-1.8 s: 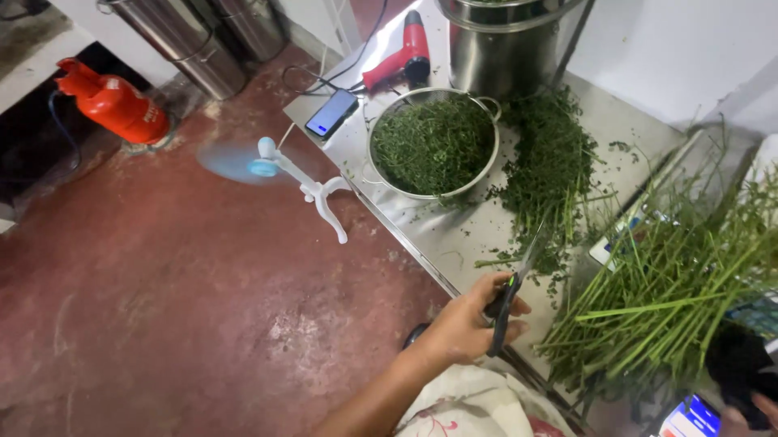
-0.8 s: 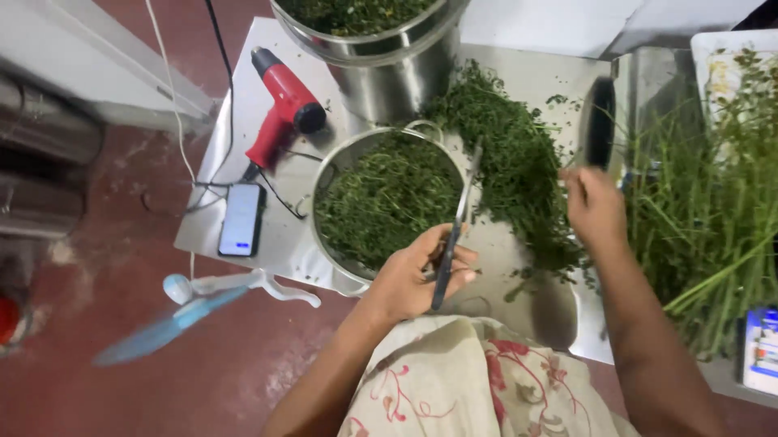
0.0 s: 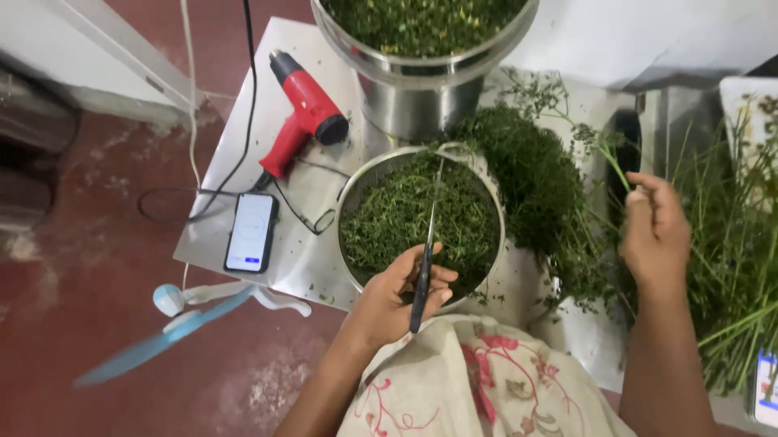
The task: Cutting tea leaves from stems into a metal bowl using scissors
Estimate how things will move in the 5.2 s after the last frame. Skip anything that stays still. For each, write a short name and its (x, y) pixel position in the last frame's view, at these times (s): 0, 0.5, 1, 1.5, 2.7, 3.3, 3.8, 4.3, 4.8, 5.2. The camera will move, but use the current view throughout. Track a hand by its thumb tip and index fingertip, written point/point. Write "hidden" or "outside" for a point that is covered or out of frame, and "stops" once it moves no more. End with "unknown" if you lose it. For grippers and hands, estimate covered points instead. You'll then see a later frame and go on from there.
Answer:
black and green scissors: (428, 246) (455, 270) (420, 276) (427, 280) (415, 271) (411, 261) (406, 253) (412, 278) (415, 255) (399, 280)
long leafy green stem: (604, 152) (508, 208) (465, 186) (460, 154) (448, 178) (445, 197) (440, 218) (457, 209) (461, 217) (486, 215)
left hand: (447, 295)/(441, 246) (466, 318)/(476, 267) (423, 326)/(436, 280) (423, 323)/(444, 297) (417, 309)/(434, 287) (411, 299)/(435, 276) (409, 289)/(429, 271) (401, 315)/(433, 299) (413, 292)/(435, 284) (393, 322)/(420, 284)
right hand: (632, 195)/(627, 180) (531, 247)/(529, 237) (507, 234)/(493, 195) (491, 231)/(477, 198) (481, 249)/(467, 213) (506, 262)/(483, 229) (496, 275)/(472, 246) (518, 284)/(489, 254) (534, 295)/(505, 262) (552, 285)/(526, 250)

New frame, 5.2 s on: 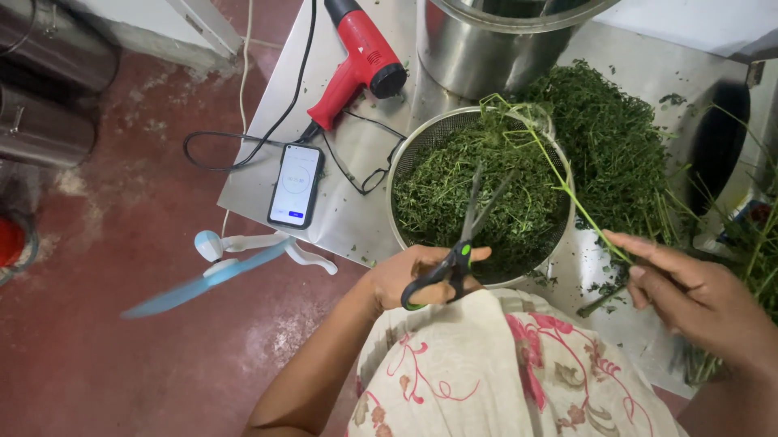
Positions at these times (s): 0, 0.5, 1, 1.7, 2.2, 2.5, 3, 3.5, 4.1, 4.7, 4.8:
black and green scissors: (464, 249) (457, 210) (470, 223) (457, 255) (480, 226) (478, 231) (475, 237) (473, 249) (475, 253) (462, 248) (461, 250)
long leafy green stem: (565, 188) (542, 210) (545, 206) (556, 183) (561, 225) (562, 233) (572, 229) (563, 213) (556, 207) (558, 205) (567, 198)
left hand: (457, 293)/(485, 256) (459, 257)/(490, 221) (469, 268)/(499, 234) (452, 295)/(478, 268) (478, 263)/(504, 241) (475, 270)/(500, 249) (475, 278)/(502, 242) (463, 289)/(492, 276) (465, 292)/(493, 281) (458, 283)/(472, 273) (453, 287)/(472, 270)
right hand: (637, 273)/(608, 231) (627, 289)/(594, 247) (559, 232)/(550, 206) (576, 199)/(571, 196) (580, 231)/(581, 234) (589, 242)/(583, 241) (593, 244)/(583, 233) (593, 233)/(587, 223) (592, 231)/(588, 222) (602, 237)/(598, 220) (609, 228)/(607, 211)

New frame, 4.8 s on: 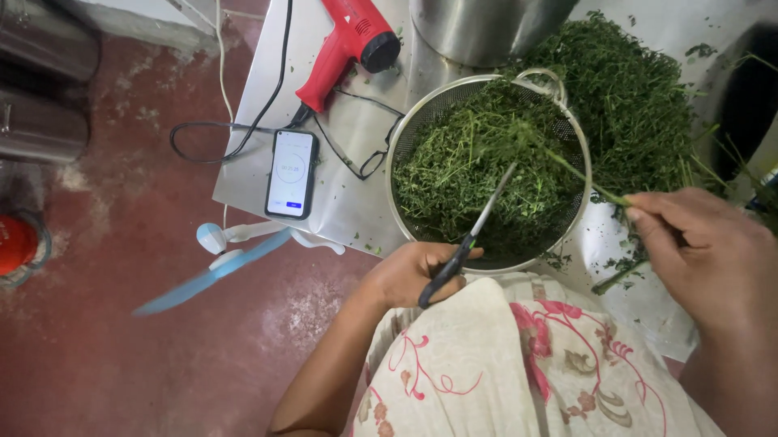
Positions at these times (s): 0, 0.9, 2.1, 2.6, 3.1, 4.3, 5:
black and green scissors: (469, 240) (477, 220) (457, 212) (444, 201) (446, 197) (511, 171) (568, 183)
long leafy green stem: (586, 180) (586, 213) hidden hidden hidden hidden hidden
bunch of leafy stems: (625, 103) (625, 103) (625, 103) (667, 129) (632, 131) (685, 104) (658, 131)
left hand: (463, 281)/(482, 260) (475, 260)/(487, 254) (469, 261)/(478, 224) (462, 245)/(470, 215) (464, 240)/(472, 210) (480, 205)/(499, 159) (560, 232)/(568, 180)
right hand: (633, 213)/(631, 194) (654, 250)/(645, 227) (686, 174)/(694, 169) (734, 184)/(731, 211) (697, 202)/(691, 186) outside (654, 205)/(663, 191)

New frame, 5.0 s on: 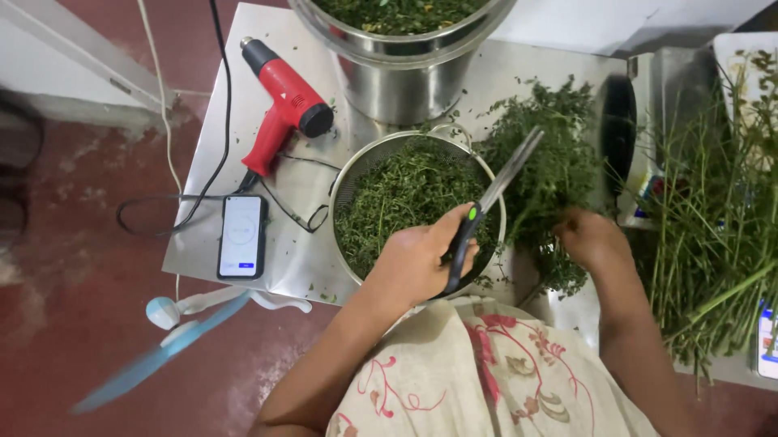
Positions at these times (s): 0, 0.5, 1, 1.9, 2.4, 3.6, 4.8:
black and green scissors: (473, 214) (414, 238) (407, 234) (443, 241) (409, 286) (391, 278) (394, 270)
bunch of leafy stems: (547, 164) (512, 154) stops
leafy green sprig: hidden hidden (653, 260) (533, 199) (527, 176) (482, 186) (480, 195)
left hand: (475, 255)/(472, 211) (432, 280)/(422, 234) (426, 275)/(418, 229) (470, 298)/(470, 236) (404, 325)/(412, 268) (381, 316)/(392, 268) (352, 296)/(372, 245)
right hand: (562, 224)/(568, 211) (536, 183)/(535, 188) (749, 204)/(702, 199) (544, 155)/(542, 169) (564, 102)/(568, 111) (507, 135)/(512, 147) (492, 159)/(508, 173)

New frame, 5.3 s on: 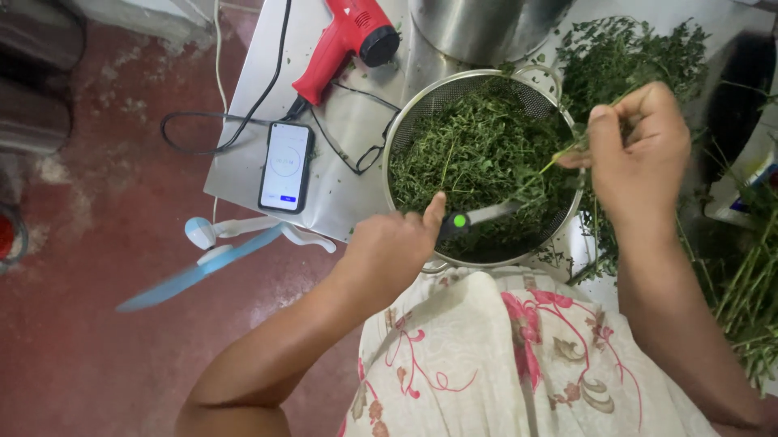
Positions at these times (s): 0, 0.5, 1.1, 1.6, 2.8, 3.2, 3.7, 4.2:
black and green scissors: (459, 221) (435, 230) (493, 233) (496, 200) (503, 217) (463, 216) (510, 210) (546, 248)
leafy green sprig: (571, 148) (596, 147) (557, 157) (521, 141) (534, 144) (588, 136) (657, 151) (636, 141)
left hand: (396, 238)/(441, 196) (429, 287)/(452, 242) (484, 276)/(508, 252) (507, 248)/(526, 227) (507, 261)/(524, 258) (496, 271)/(493, 232) (525, 265)/(508, 236) (591, 314)/(580, 250)
right hand: (600, 106)/(613, 128) (638, 91)/(628, 111) (579, 123)/(569, 126) (521, 181)/(521, 172) (565, 175)/(554, 169) (588, 144)/(584, 137) (639, 164)/(645, 152) (674, 172)/(660, 143)

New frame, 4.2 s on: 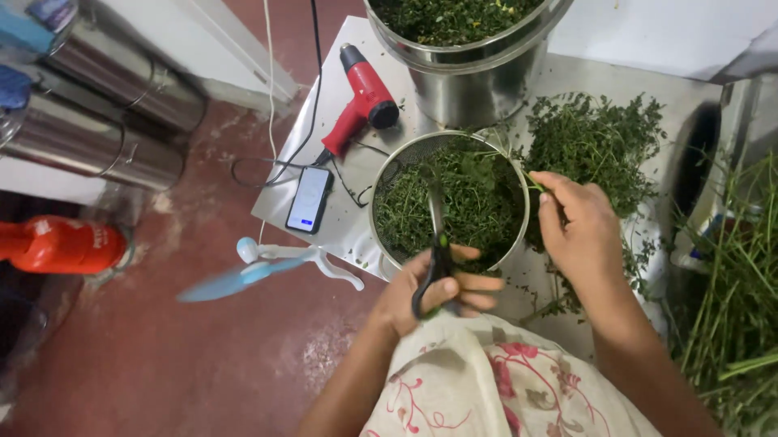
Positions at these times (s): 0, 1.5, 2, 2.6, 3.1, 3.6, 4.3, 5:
black and green scissors: (440, 242) (460, 204) (449, 222) (451, 222) (469, 213) (483, 225) (505, 246) (454, 251)
leafy green sprig: (517, 172) outside hidden hidden hidden hidden hidden hidden
branched leafy green stem: hidden hidden hidden (663, 153) (625, 182) (691, 112) (520, 151) (486, 178)
left hand: (461, 289)/(476, 250) (478, 237)/(481, 224) (471, 256)/(474, 236) (475, 258)/(477, 236) (491, 252)/(493, 226) (496, 276)/(513, 235) (488, 289)/(548, 284) (458, 288)/(483, 277)
right hand: (547, 196)/(533, 174) outside (586, 199)/(592, 204) (729, 200)/(714, 197) (672, 225)/(662, 222) (749, 215)/(741, 215) (598, 205)/(587, 204) (548, 214)/(542, 209)

